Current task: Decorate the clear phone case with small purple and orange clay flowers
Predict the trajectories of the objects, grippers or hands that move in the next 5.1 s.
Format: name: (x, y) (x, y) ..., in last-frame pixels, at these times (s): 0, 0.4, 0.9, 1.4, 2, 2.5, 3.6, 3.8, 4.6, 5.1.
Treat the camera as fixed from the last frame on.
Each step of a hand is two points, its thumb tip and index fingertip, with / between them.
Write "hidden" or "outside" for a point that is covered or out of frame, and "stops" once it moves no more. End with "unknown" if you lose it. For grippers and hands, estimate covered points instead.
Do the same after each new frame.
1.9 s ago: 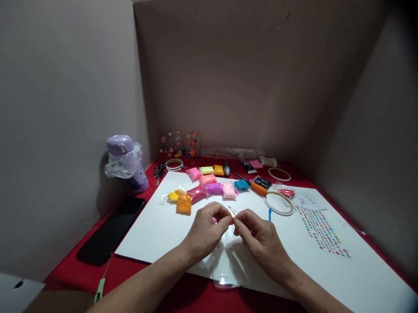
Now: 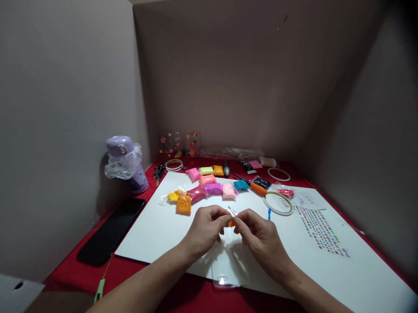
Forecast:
small orange clay piece: (231, 223) (232, 221) (233, 218) (232, 221) (215, 201) (198, 189) hidden hidden (197, 190) (197, 190)
left hand: (234, 216)/(233, 220) (234, 216)/(230, 221) (231, 213)/(230, 220) (233, 215)/(231, 210) (216, 197)/(215, 196) (197, 186)/(199, 186) (221, 193)/(216, 202) (222, 196)/(218, 202) (225, 212)/(224, 219) (225, 212)/(223, 219)
right hand: (235, 219)/(235, 227) (237, 215)/(236, 225) (236, 215)/(236, 222) (235, 215)/(236, 224) (234, 214)/(233, 224) (237, 212)/(236, 221) (270, 199)/(267, 207) (278, 188)/(279, 195) (289, 214)/(282, 215) (289, 213)/(281, 214)

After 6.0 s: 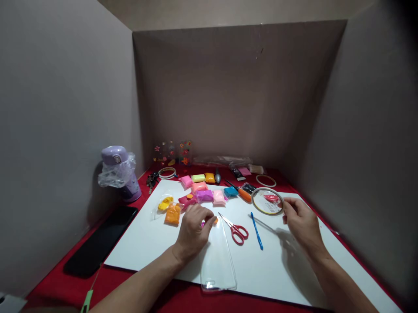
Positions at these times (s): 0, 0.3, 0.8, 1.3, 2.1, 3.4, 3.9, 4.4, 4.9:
thin white tape roll with tan core: (267, 201) (266, 200) (264, 212) (265, 209) stops
white tape roll with yellow core: (167, 175) (167, 175) (167, 175) (167, 175) (167, 175) hidden (183, 157) (233, 200) (262, 206)
white tape roll with yellow core: (167, 171) (167, 171) (167, 171) (167, 171) (167, 171) hidden (180, 156) (230, 200) (236, 202)
left hand: (214, 216)/(213, 222) (213, 215)/(212, 222) (213, 215)/(212, 222) (213, 216)/(212, 222) (214, 207)/(212, 210) unknown
right hand: (281, 201)/(279, 201) (279, 199)/(277, 202) (276, 212)/(269, 210) (274, 215)/(267, 215) (267, 215)/(265, 217) (264, 213)/(263, 215) (262, 212)/(261, 215) (250, 197)/(244, 182) (277, 200)/(269, 192)

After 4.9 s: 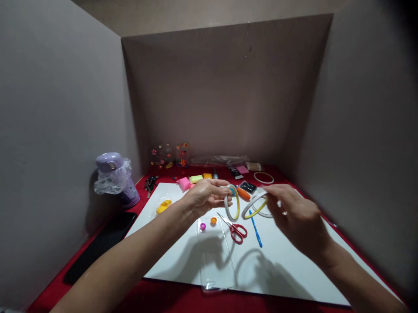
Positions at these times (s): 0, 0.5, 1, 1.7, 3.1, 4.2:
white tape roll with yellow core: (257, 205) (324, 224) (302, 222) (229, 224) (228, 220) (246, 251)
white tape roll with yellow core: (232, 203) (260, 172) (263, 177) (256, 181) stops
left hand: (233, 192)/(233, 186) (262, 174)/(261, 171) (264, 177)/(265, 175) (228, 209)/(227, 208) (222, 210)/(225, 212) (209, 231)/(216, 231)
right hand: (271, 198)/(264, 190) (348, 234)/(340, 233) (316, 228)/(316, 237) (252, 227)/(251, 226) (231, 219)/(228, 216) (225, 229)/(229, 236)

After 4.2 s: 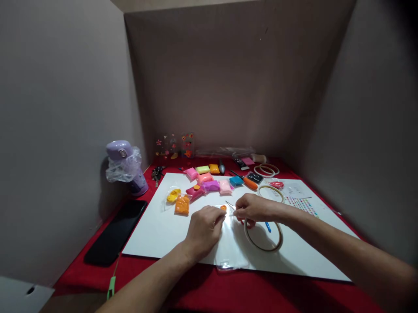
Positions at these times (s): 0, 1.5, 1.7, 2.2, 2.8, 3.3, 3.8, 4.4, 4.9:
left hand: (222, 216)/(229, 216) (222, 237)/(228, 242) (223, 237)/(228, 242) (224, 237)/(228, 243) (222, 237)/(227, 242) (221, 239)/(228, 240) (222, 237)/(228, 240) (224, 226)/(225, 228) (225, 226)/(227, 225)

